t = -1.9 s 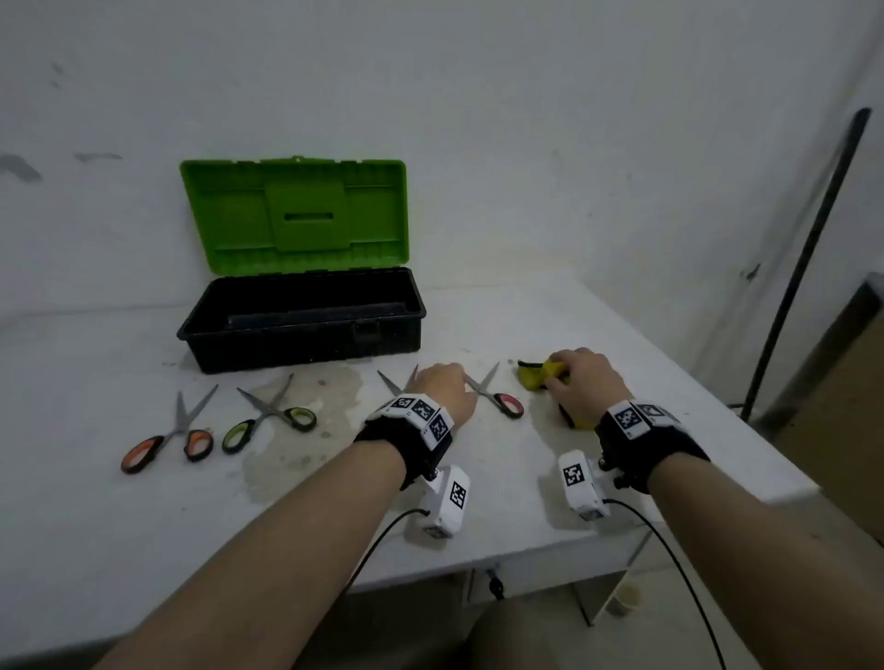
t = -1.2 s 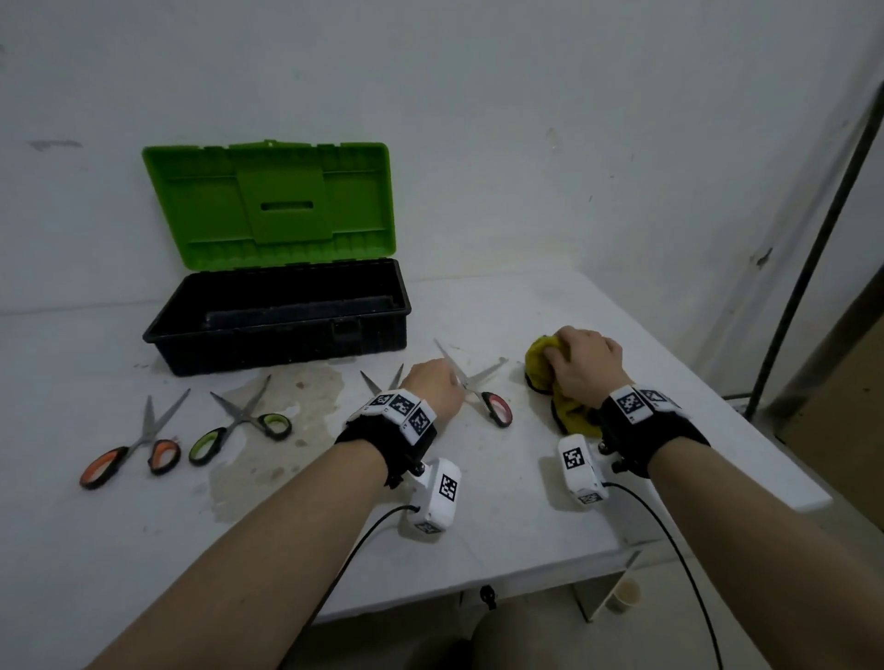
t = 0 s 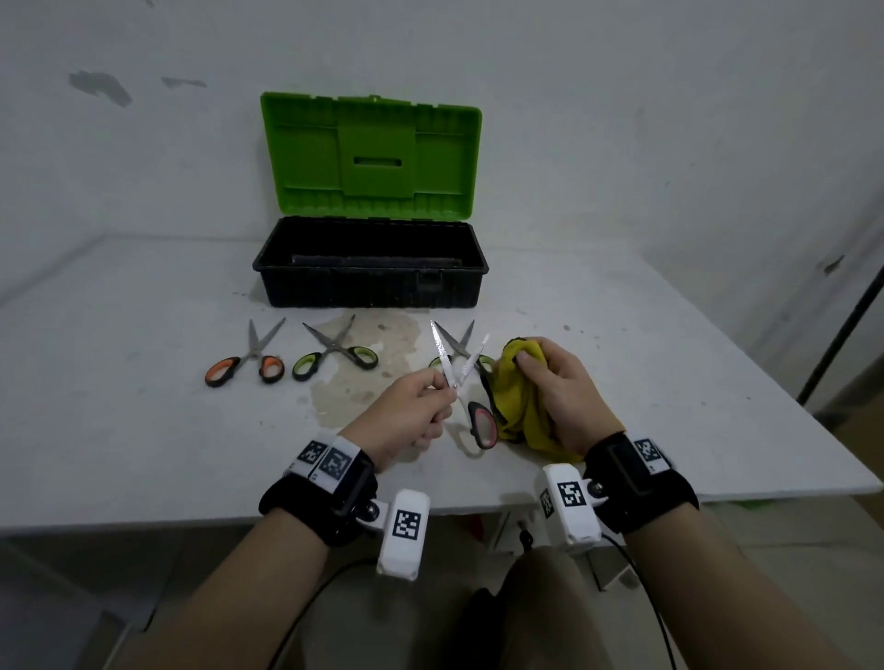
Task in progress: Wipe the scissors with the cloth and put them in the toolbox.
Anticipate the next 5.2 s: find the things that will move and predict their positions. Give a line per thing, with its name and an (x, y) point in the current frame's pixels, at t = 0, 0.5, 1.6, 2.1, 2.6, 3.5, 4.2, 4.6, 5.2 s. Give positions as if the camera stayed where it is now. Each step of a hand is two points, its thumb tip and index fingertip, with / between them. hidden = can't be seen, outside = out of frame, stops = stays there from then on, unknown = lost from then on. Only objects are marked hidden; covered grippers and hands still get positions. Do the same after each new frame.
yellow cloth: (521, 401) (521, 401) (544, 407) (539, 416) (525, 432) (520, 446) (517, 444) (552, 427) (539, 439)
left hand: (453, 391)/(446, 402) (462, 385)/(464, 400) stops
right hand: (518, 352)/(506, 355) (519, 365)/(505, 345) (531, 334)/(527, 324) (520, 348)/(516, 338) (497, 367)/(491, 360) (486, 392)/(478, 375) (486, 388)/(478, 375) (538, 347)/(534, 339) (496, 388)/(480, 368)

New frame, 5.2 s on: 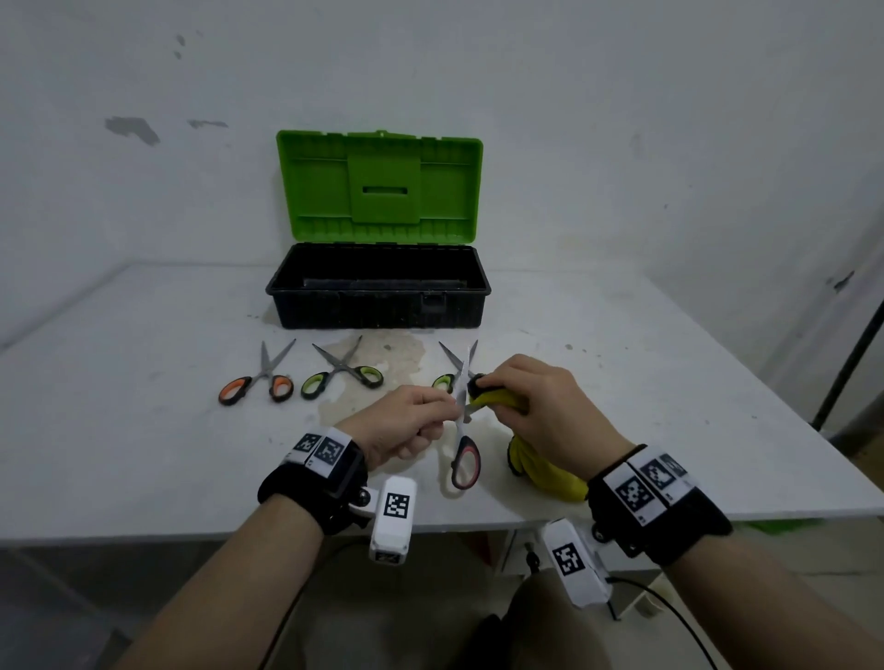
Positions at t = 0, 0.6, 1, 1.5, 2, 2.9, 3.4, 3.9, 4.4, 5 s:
red-handled scissors: (461, 416) (468, 428) (475, 431) (473, 429) (475, 431) (467, 410) (469, 412) (473, 410) (478, 409) (483, 396)
yellow cloth: (536, 456) (524, 439) (515, 458) (513, 454) (516, 464) (514, 488) (515, 489) (516, 478) (518, 482) (521, 474)
left hand: (456, 409)/(462, 421) (465, 418)/(473, 432) (473, 423)/(480, 438) (470, 421)/(474, 437) (473, 423)/(479, 439) (459, 404)/(472, 416) (460, 407)/(468, 421) (457, 401)/(460, 409) (465, 397)/(477, 415) (465, 390)/(486, 399)
right hand: (493, 406)/(478, 386) (496, 368)/(487, 362) (479, 391)/(470, 391) (488, 387)/(479, 385) (485, 399)/(475, 396) (471, 447)/(461, 442) (475, 443)/(464, 433) (478, 410)/(477, 409) (474, 415)/(473, 415) (489, 409)/(482, 408)

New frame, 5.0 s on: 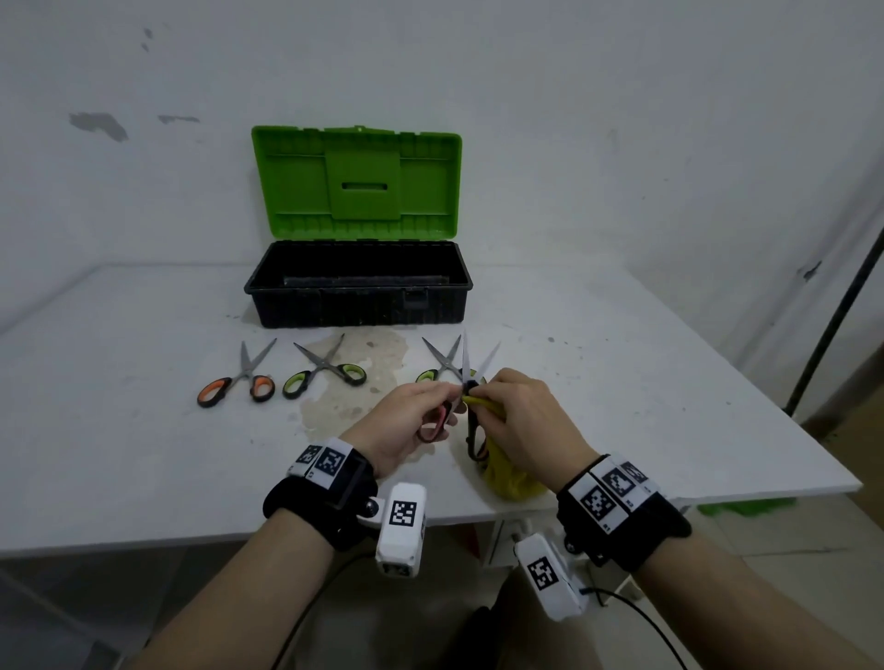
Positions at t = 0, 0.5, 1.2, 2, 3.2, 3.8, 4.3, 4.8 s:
red-handled scissors: (466, 390) (456, 392) (444, 410) (451, 388) (464, 403) (460, 408) (459, 408) (458, 416)
yellow cloth: (504, 466) (503, 461) (514, 451) (522, 435) (514, 456) stops
left hand: (447, 385)/(468, 393) (451, 396)/(465, 388) (448, 418)/(445, 405) (449, 391)/(446, 397) (457, 407)/(457, 410) (456, 412)/(453, 414) stops
right hand: (471, 403)/(464, 401) (462, 402)/(455, 392) (491, 390)/(487, 382) (514, 369)/(503, 367) (476, 400)/(469, 388) (474, 388)/(475, 391) (473, 404)/(469, 394) (473, 387)/(479, 395)

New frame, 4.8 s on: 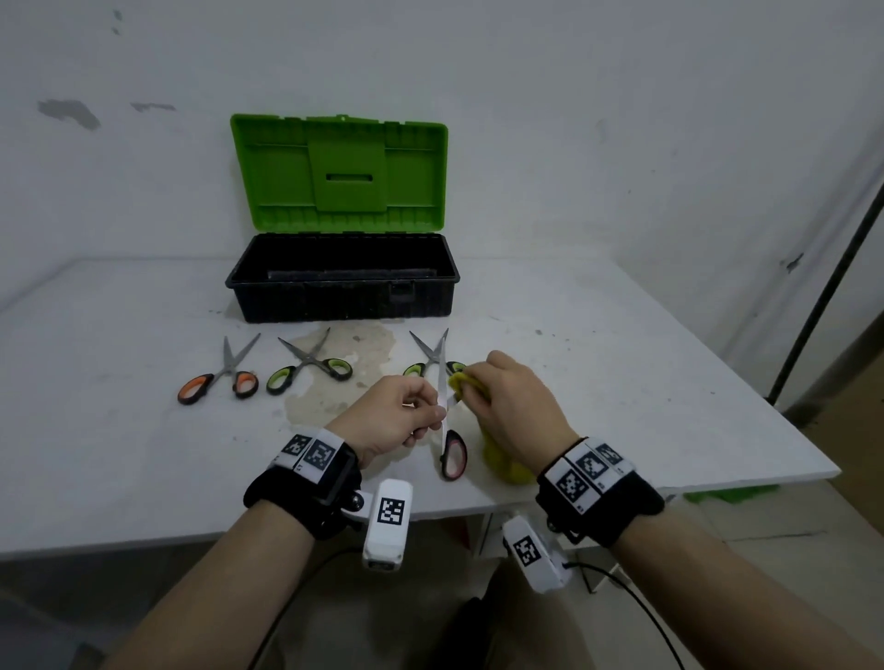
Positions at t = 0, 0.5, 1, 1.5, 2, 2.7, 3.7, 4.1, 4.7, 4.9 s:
yellow cloth: (500, 453) (504, 448) (522, 426) (493, 461) (492, 461) (497, 441) (488, 469) (492, 470) (493, 462) (485, 473)
left hand: (440, 410)/(437, 411) (435, 412)/(432, 413) (428, 417)/(428, 421) (436, 423)/(437, 424) (441, 418)/(442, 420) (439, 420)/(441, 421) (431, 403)/(443, 408) (433, 398)/(445, 402) (431, 396)/(444, 401) (424, 392)/(436, 395)
right hand: (460, 381)/(466, 389) (471, 384)/(468, 380) (486, 358)/(479, 343) (443, 415)/(437, 405) (450, 410)/(440, 405) (468, 363)/(461, 366) (449, 403)/(446, 402) (453, 401)/(448, 400) (450, 395)/(445, 398) (442, 417)/(433, 415)

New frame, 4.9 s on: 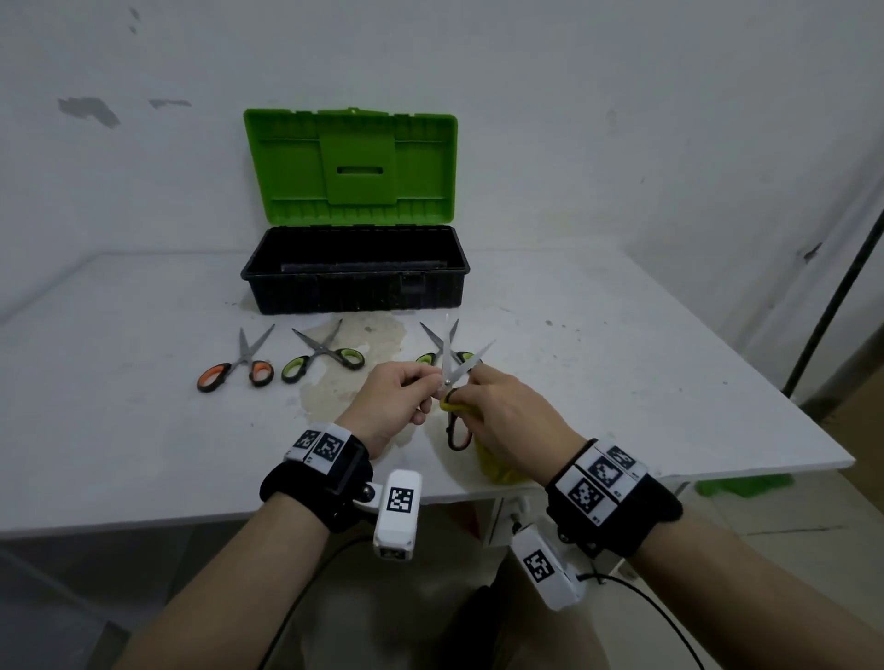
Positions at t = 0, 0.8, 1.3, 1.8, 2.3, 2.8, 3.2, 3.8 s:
red-handled scissors: (449, 385) (449, 386) (453, 377) (456, 374) (458, 385) (457, 386) (455, 363) (473, 330)
yellow cloth: (495, 459) (496, 460) (499, 463) (499, 456) (510, 449) (546, 410) (541, 415) (548, 426)
left hand: (435, 380)/(447, 383) (439, 374)/(458, 387) (438, 367)/(458, 377) (437, 372)/(459, 380) (448, 376)/(469, 387) (444, 375)/(466, 385) (439, 359)/(462, 366) (422, 359)/(439, 357)
right hand: (453, 404)/(443, 402) (452, 391)/(454, 389) (444, 409)/(436, 408) (452, 392)/(449, 393) (467, 386)/(459, 384) (533, 335)/(533, 332) (518, 356)/(527, 335) (484, 355)/(485, 367)

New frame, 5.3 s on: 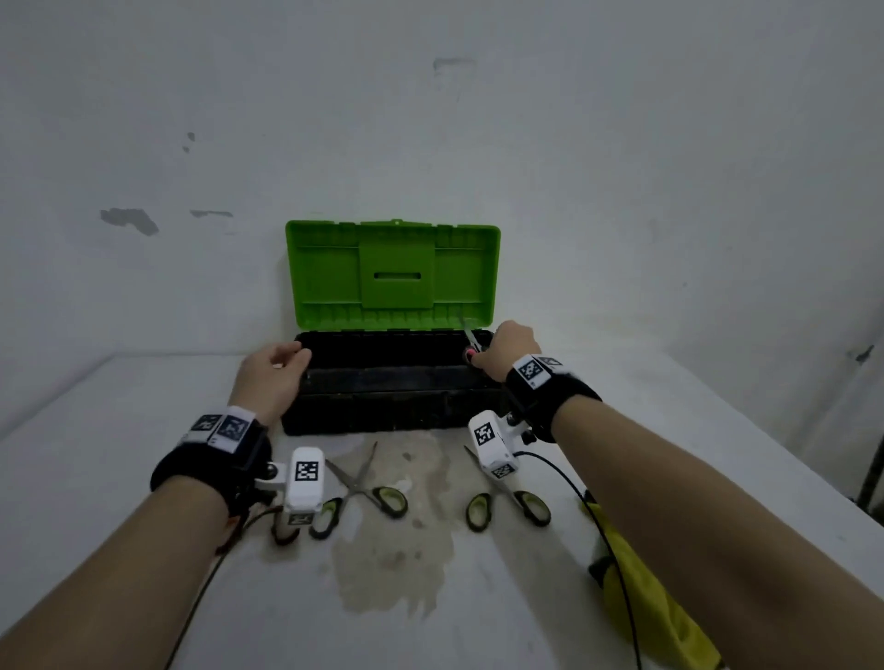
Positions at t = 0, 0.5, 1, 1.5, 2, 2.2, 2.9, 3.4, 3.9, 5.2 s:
yellow cloth: (646, 601) (646, 601) (646, 601) (646, 601) (616, 567) (612, 559) (597, 556) (594, 578) (578, 589) (574, 586)
green-handled scissors: (497, 485) (497, 485) (497, 485) (497, 485) (498, 484) (497, 485) (491, 508) (506, 531) (519, 544) (518, 540)
left hand: (308, 351)/(304, 347) (281, 387)/(276, 381) (283, 382)/(274, 377) (438, 427)/(432, 419) (499, 504)/(475, 506) (490, 509)/(474, 516) (489, 526)/(496, 540) (509, 538)/(510, 563) (526, 546)/(521, 572) (521, 545)/(517, 570)

